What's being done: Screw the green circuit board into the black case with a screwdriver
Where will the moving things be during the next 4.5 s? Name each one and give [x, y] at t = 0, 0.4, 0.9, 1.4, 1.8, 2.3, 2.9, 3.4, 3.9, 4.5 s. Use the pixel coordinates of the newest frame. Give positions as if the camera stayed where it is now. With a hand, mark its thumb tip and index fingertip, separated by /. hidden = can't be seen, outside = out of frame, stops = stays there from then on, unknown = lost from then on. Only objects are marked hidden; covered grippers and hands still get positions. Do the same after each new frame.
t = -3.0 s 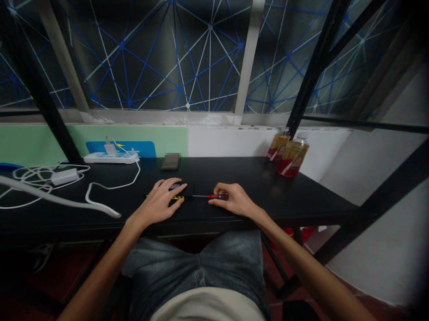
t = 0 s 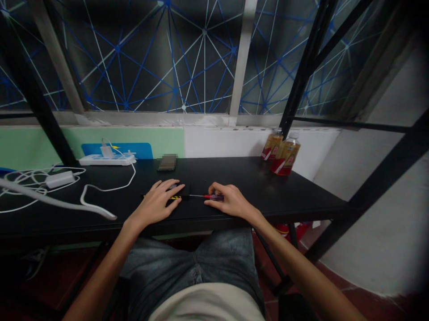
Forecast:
red and purple screwdriver: [208, 197] [208, 197] [210, 195] [215, 188] [221, 183] [219, 186] [217, 189] [218, 188] [214, 193] [214, 195]
left hand: [180, 199]/[186, 186] [180, 199]/[186, 186] [189, 198]/[194, 189] [195, 188]/[197, 187] [206, 178]/[205, 173] [167, 201]/[174, 186] [163, 199]/[168, 186] [169, 212]/[168, 186] [182, 205]/[176, 188] [185, 208]/[182, 187]
right hand: [206, 202]/[210, 197] [208, 198]/[209, 199] [210, 196]/[211, 199] [215, 189]/[216, 193] [222, 183]/[222, 189] [219, 186]/[220, 191] [217, 188]/[219, 193] [217, 188]/[219, 194] [214, 193]/[213, 197] [213, 195]/[213, 199]

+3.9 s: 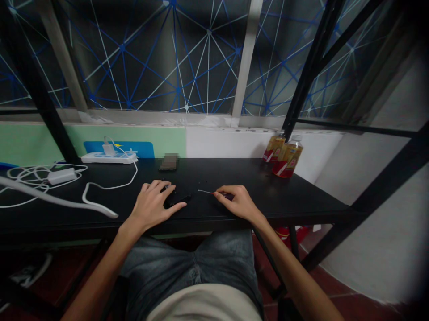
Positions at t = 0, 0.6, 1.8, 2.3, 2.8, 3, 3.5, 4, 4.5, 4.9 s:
left hand: [183, 205]/[177, 188] [186, 208]/[183, 187] [189, 212]/[184, 190] [187, 211]/[184, 190] [187, 211]/[184, 191] [187, 210]/[184, 191] stops

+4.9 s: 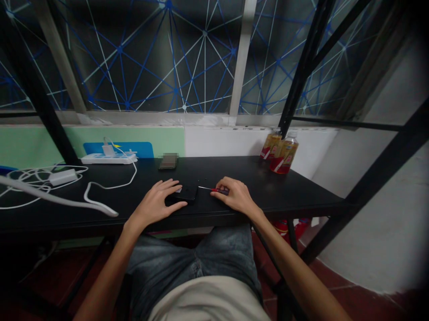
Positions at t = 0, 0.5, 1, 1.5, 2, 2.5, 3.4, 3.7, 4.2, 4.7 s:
left hand: [186, 204]/[183, 188] [186, 204]/[183, 187] [186, 204]/[182, 187] [186, 204]/[183, 187] [185, 205]/[183, 187] [185, 204]/[183, 187] [185, 202]/[183, 186] [193, 189]/[194, 181] [199, 184]/[201, 182] [204, 172]/[201, 174]
right hand: [212, 193]/[217, 192] [214, 187]/[216, 192] [210, 190]/[216, 191] [213, 194]/[216, 191] [213, 189]/[216, 191] [211, 191]/[215, 190] [212, 191]/[216, 193] [213, 190]/[217, 192] [213, 189]/[217, 191] [218, 184]/[223, 189]

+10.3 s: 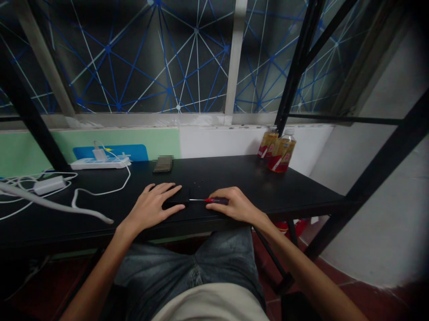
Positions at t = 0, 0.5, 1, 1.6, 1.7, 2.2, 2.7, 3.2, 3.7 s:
red and purple screwdriver: [210, 201] [210, 201] [210, 202] [212, 200] [213, 199] [225, 186] [225, 182] [220, 182] [228, 187]
black case with green circuit board: [166, 195] [166, 195] [166, 195] [166, 195] [166, 195] [166, 195] [165, 196] [168, 195] [166, 181]
left hand: [183, 207]/[182, 187] [183, 207]/[182, 187] [183, 206]/[182, 187] [189, 201]/[189, 190] [193, 199]/[193, 193] [203, 180]/[204, 179] [181, 195]/[184, 180] [175, 203]/[179, 187] [159, 169]/[174, 165]
right hand: [208, 206]/[207, 204] [211, 206]/[213, 201] [211, 207]/[210, 203] [211, 206]/[214, 202] [211, 206]/[214, 202] [222, 191]/[226, 189] [225, 185]/[222, 185] [216, 183]/[221, 182] [178, 180]/[187, 172]

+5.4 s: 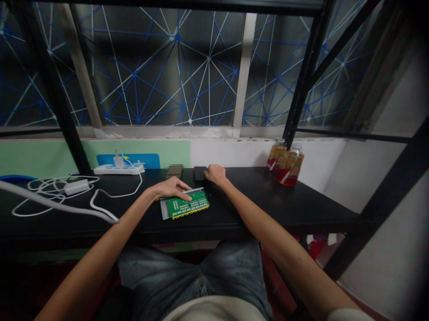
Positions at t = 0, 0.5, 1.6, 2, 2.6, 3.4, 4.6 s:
red and purple screwdriver: hidden [228, 193] [207, 179] stops
left hand: [191, 201]/[196, 194] [191, 218]/[197, 193] [191, 217]/[194, 203] [190, 217]/[195, 202] [191, 217]/[195, 202] [191, 216]/[195, 202] [208, 191]/[205, 193]
right hand: [206, 173]/[211, 171] [231, 195]/[241, 195] [207, 169]/[208, 169] [207, 169]/[208, 168] [206, 170]/[203, 164] [198, 171]/[196, 163] [199, 166]/[197, 164]

